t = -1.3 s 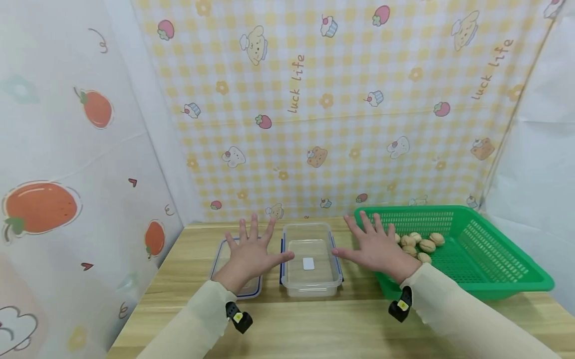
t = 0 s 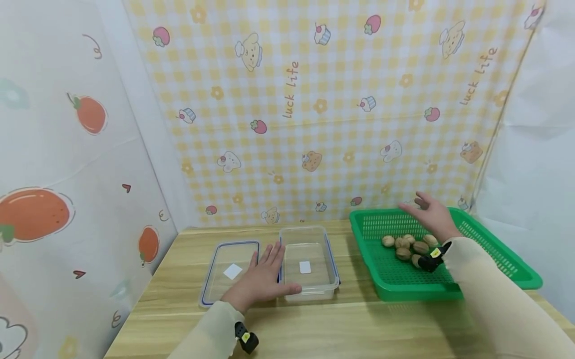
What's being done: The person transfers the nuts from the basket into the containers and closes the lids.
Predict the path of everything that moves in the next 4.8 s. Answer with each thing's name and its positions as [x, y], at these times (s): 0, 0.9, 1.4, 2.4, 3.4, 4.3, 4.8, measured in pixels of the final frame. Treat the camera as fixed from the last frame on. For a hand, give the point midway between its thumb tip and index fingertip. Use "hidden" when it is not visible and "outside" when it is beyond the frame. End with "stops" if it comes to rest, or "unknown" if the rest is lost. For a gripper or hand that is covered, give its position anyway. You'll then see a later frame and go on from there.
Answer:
light tan walnut: [430, 240] [430, 240] [430, 240] [427, 231] [404, 214] [365, 209] [345, 214]
right hand: [409, 198] [423, 219] [425, 229] [426, 226] [400, 210] [359, 204] [338, 209]

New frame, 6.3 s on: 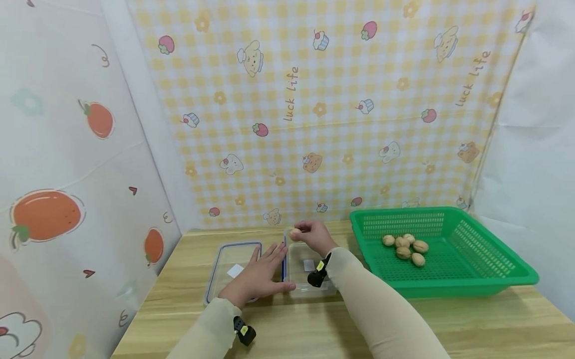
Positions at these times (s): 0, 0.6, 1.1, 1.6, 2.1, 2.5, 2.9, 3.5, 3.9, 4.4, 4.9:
light tan walnut: [296, 234] [299, 235] [321, 279] stops
right hand: [289, 232] [290, 233] [290, 232] [300, 217] [337, 208] [357, 208] [376, 212] [393, 217] [401, 222] [404, 237] [405, 238]

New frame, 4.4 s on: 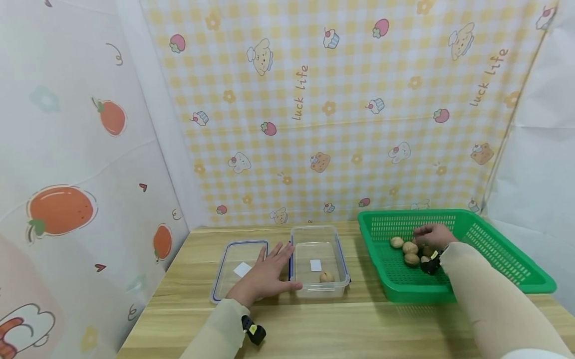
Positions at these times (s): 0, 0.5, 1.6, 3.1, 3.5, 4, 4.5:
small pale walnut: [418, 241] [419, 242] [394, 219] [336, 219] [322, 223] [302, 255] [302, 255]
right hand: [413, 239] [414, 240] [389, 214] [331, 211] [317, 215] [309, 219] [323, 212]

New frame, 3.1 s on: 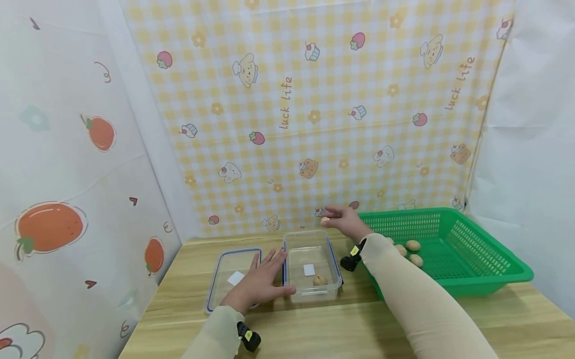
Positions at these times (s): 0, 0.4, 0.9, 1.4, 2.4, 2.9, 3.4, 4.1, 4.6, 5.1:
small pale walnut: [325, 221] [312, 226] [294, 259] stops
right hand: [320, 215] [307, 219] [299, 223] [313, 215] [382, 232] [384, 240] [382, 247] [391, 256] [392, 259] [396, 264]

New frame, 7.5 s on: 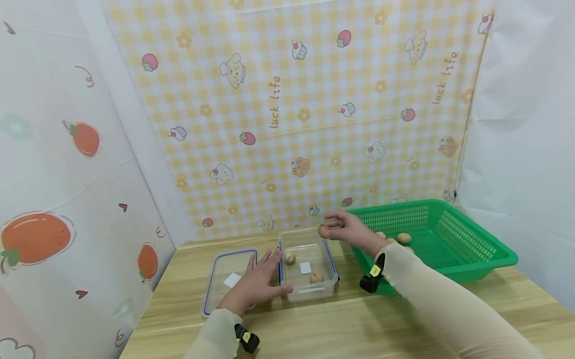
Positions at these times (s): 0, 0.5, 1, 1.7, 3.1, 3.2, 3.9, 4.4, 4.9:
darker brown walnut: [323, 230] [296, 278] stops
large tan walnut: [404, 238] [404, 238] [404, 238] [404, 238] [404, 238] [404, 238] [401, 238] [397, 229] [386, 224]
right hand: [321, 225] [309, 226] [335, 207] [381, 205] [398, 231] [398, 233] [400, 232] [396, 223] [383, 217]

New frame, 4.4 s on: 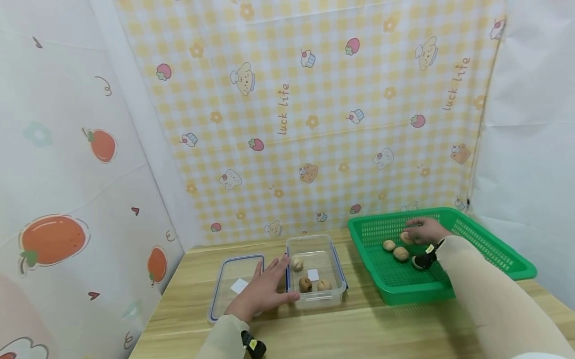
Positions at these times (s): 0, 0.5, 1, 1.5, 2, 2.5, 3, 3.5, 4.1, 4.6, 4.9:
large tan walnut: [407, 236] [395, 231] [378, 227] [357, 226] [331, 229] [315, 241] [300, 279] stops
right hand: [406, 231] [392, 224] [375, 221] [355, 219] [328, 222] [313, 230] [325, 221] [357, 209] [377, 219] [385, 226] [387, 232]

